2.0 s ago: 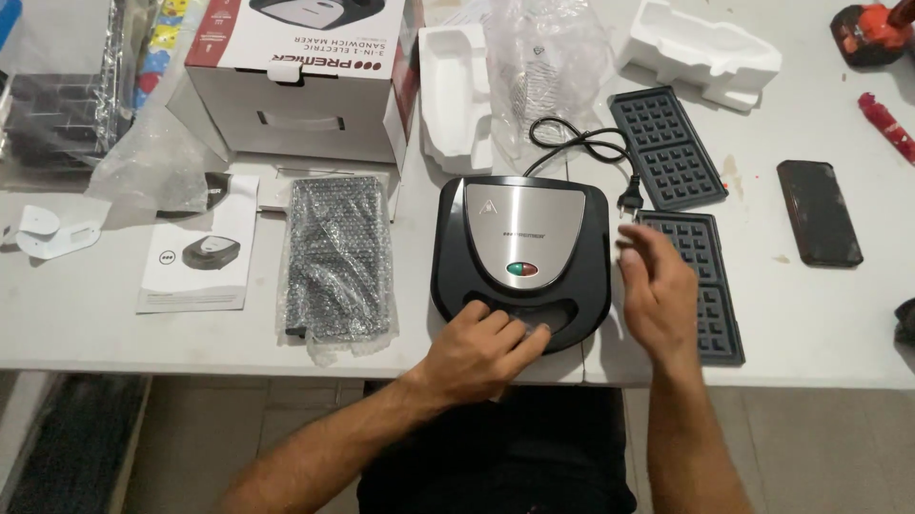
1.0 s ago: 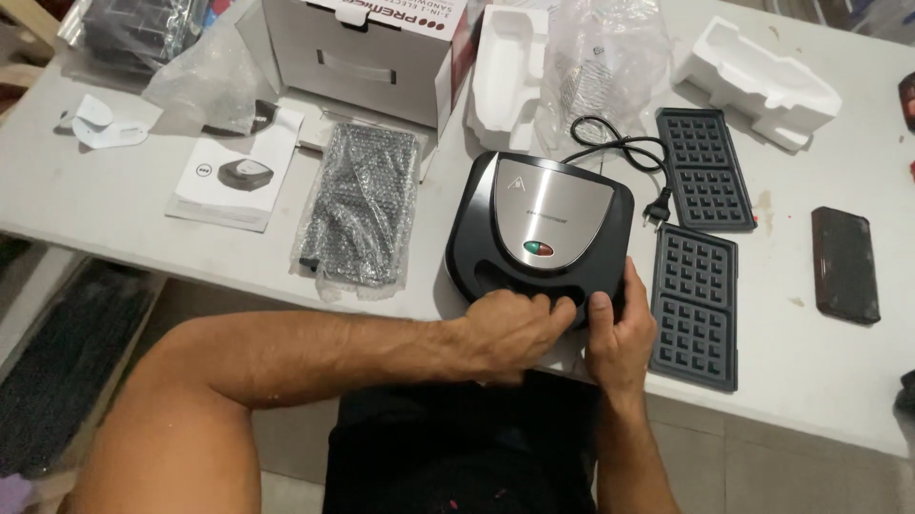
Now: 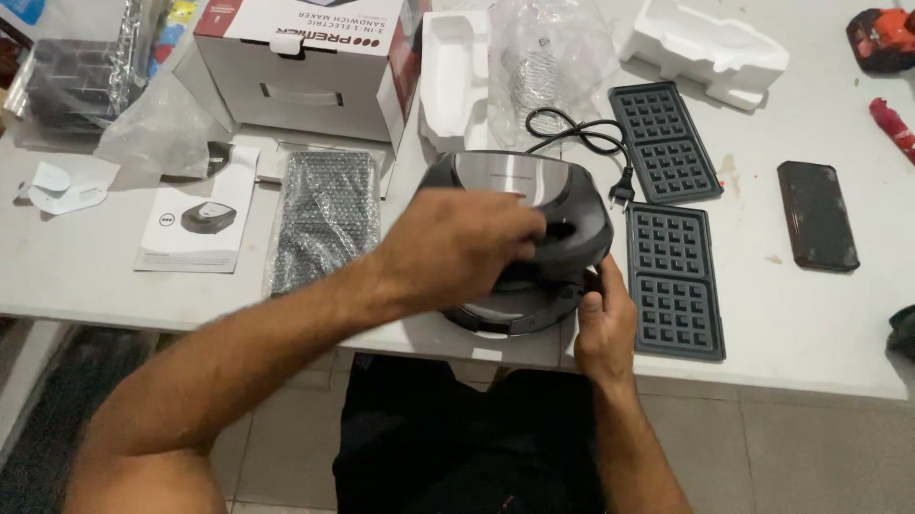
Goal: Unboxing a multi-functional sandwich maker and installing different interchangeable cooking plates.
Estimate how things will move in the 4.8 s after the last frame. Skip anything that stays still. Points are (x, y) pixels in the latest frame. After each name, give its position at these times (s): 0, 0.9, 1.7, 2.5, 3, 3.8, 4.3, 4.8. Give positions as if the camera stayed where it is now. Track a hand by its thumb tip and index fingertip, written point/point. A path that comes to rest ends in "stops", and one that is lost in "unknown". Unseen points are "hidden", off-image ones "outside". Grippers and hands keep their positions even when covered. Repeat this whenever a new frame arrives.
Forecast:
black and silver sandwich maker: (518, 243) (506, 186) stops
black donut plate: hidden (500, 236) (500, 236) (502, 236) (503, 230) (541, 259) (509, 310) (729, 279)
left hand: (529, 245)/(528, 232) (527, 8)/outside (421, 274)/(416, 219) (426, 276)/(443, 232) (430, 268)/(418, 222) (437, 271)/(429, 249) (418, 282)/(438, 264) (502, 295)/(516, 259)
right hand: (589, 288)/(597, 236) (549, 294)/(568, 256) (578, 295)/(588, 244) (571, 298)/(591, 244) (560, 290)/(595, 240) (629, 298)/(660, 266) (551, 387)/(601, 284) (689, 349)/(788, 310)

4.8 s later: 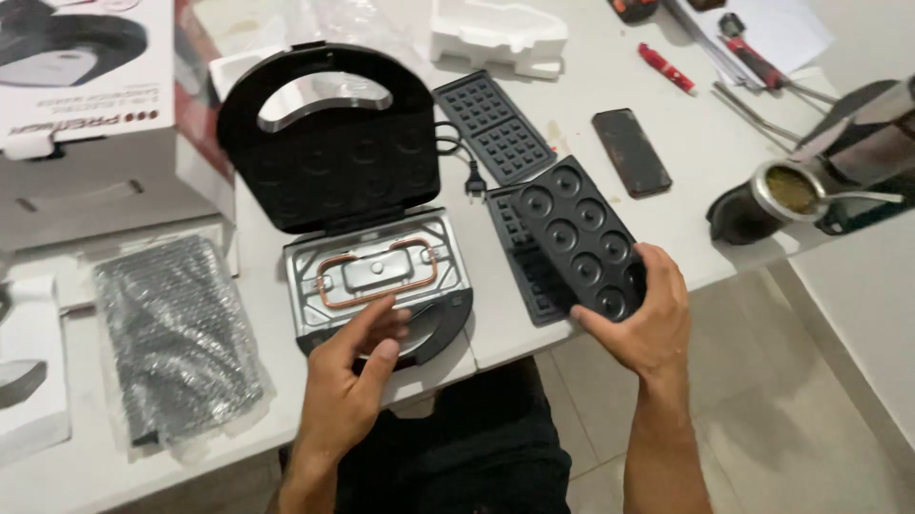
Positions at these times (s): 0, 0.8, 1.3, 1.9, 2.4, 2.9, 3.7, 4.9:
black donut plate: (583, 238) (610, 226) (609, 235) stops
black donut plate: (343, 174) (343, 174) (343, 174) (343, 174) (343, 174) (343, 174) (352, 169) (464, 180)
left hand: (391, 340)/(393, 296) (450, 353)/(451, 317) (284, 207)/(223, 169) (228, 125)/(240, 113) (230, 127)/(241, 113) (240, 136)/(243, 117) (225, 146)/(230, 166) (361, 179)/(377, 149)
right hand: (576, 310)/(634, 248) (593, 259)/(635, 226) (393, 181)/(433, 117) (412, 97)/(404, 112) (408, 93)/(402, 117) (408, 96)/(402, 117) (427, 127)/(442, 122) (496, 267)/(522, 158)

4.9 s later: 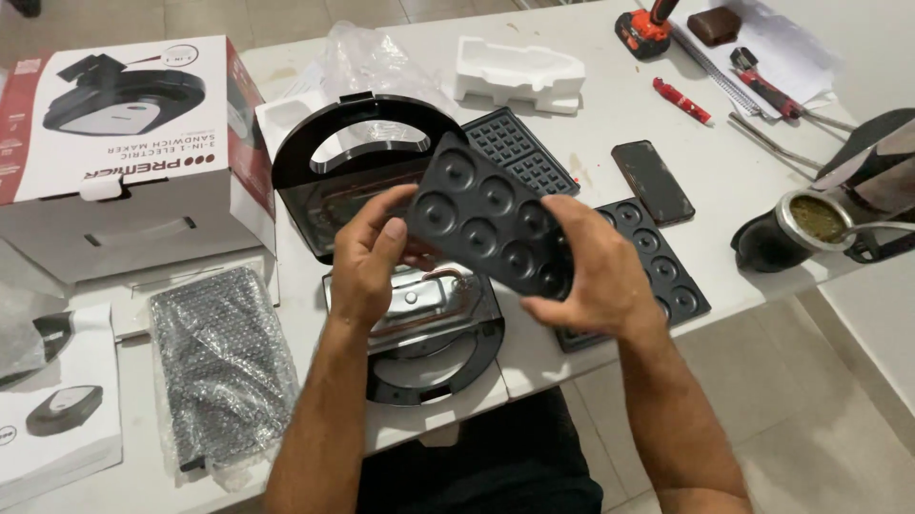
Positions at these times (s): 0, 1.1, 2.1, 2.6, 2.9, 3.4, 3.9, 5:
black donut plate: (493, 218) (587, 147) hidden hidden hidden hidden hidden (578, 167)
bubble wrap sleeve: (223, 368) (223, 368) (230, 369) (225, 368) (262, 384) (272, 428) outside outside
black triangle sandwich plate: hidden hidden hidden hidden hidden hidden outside (411, 386)
black triangle sandwich plate: hidden hidden hidden hidden hidden hidden (355, 424) (403, 286)
left hand: (399, 220)/(413, 191) (416, 236)/(416, 198) (195, 406)/(159, 412) (189, 427)/(184, 391) (259, 464)/(250, 416) (134, 489)/(160, 421) outside (190, 433)/(251, 341)
right hand: (524, 300)/(548, 197) (578, 180)/(629, 159) outside (318, 481)/(308, 437) (335, 451)/(340, 409) (376, 475)/(378, 427) (427, 471)/(426, 423) (487, 359)/(485, 313)

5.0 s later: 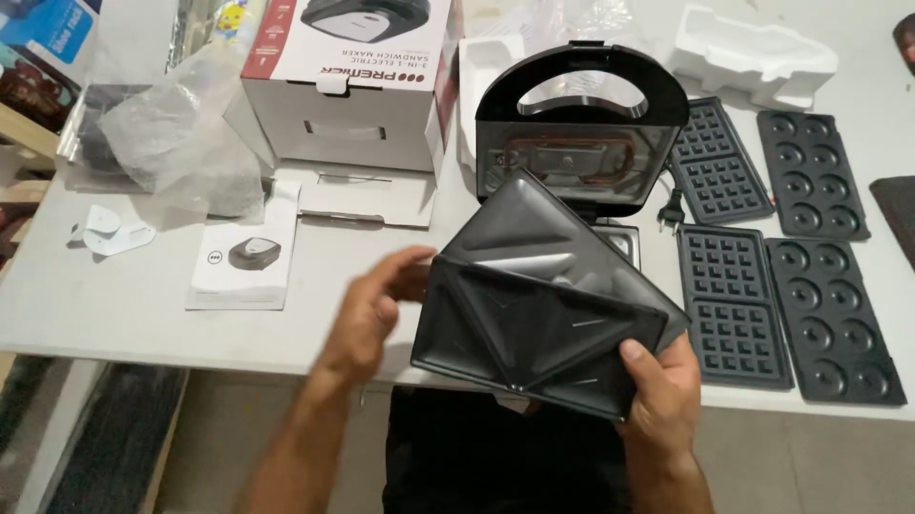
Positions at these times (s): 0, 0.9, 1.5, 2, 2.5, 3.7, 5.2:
black triangle sandwich plate: (536, 340) (414, 340) (322, 297) (428, 294) (557, 256) (563, 329) (554, 264)
black triangle sandwich plate: (550, 246) (518, 274) (377, 364) (332, 304) stops
left hand: (380, 299)/(424, 244) (312, 343)/(321, 317) (221, 361)/(229, 328) (319, 324)/(327, 292) (447, 269)/(461, 261) (473, 271)/(493, 259) (491, 302)/(464, 240)
right hand: (627, 343)/(634, 298) (575, 299)/(567, 294) (380, 372)/(368, 350) (536, 367)/(546, 375) (647, 277)/(666, 255) (700, 331)/(638, 294) (628, 311)/(650, 261)

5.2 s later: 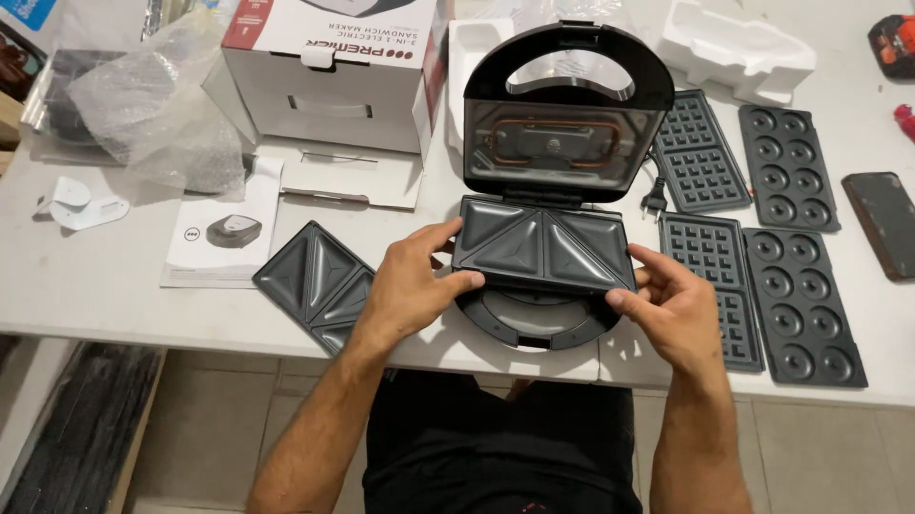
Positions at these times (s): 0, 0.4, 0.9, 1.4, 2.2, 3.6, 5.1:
black triangle sandwich plate: (317, 284) (317, 284) (317, 284) (317, 284) (317, 284) (345, 297) (574, 154)
left hand: (480, 281)/(455, 220) (479, 282)/(454, 227) (477, 284)/(458, 226) (475, 268)/(458, 231) (469, 262)/(453, 231) (319, 313)/(296, 345) (475, 151)/(472, 138)
right hand: (614, 295)/(637, 247) (607, 285)/(633, 240) (600, 289)/(630, 244) (614, 267)/(626, 244) (615, 262)/(627, 236) (616, 275)/(635, 247) (642, 157)/(661, 160)

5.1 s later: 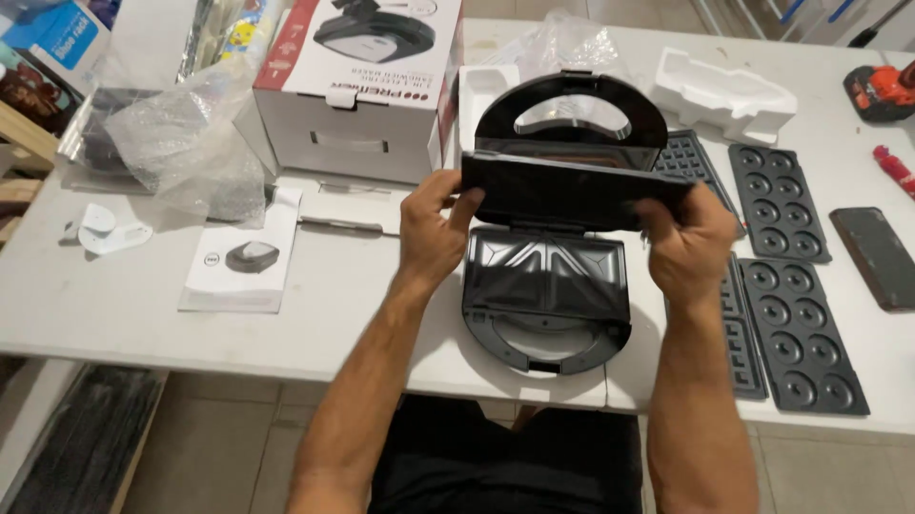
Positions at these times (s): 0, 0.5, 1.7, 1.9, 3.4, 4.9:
left hand: (482, 190)/(479, 178) (491, 182)/(475, 174) (487, 196)/(466, 195) (492, 194)/(470, 177) (498, 135)/(498, 144) (475, 150)/(507, 142)
right hand: (635, 196)/(652, 199) (639, 186)/(652, 185) (634, 200)/(642, 198) (633, 203)/(648, 193) (646, 144)/(636, 151) (634, 176)/(628, 171)

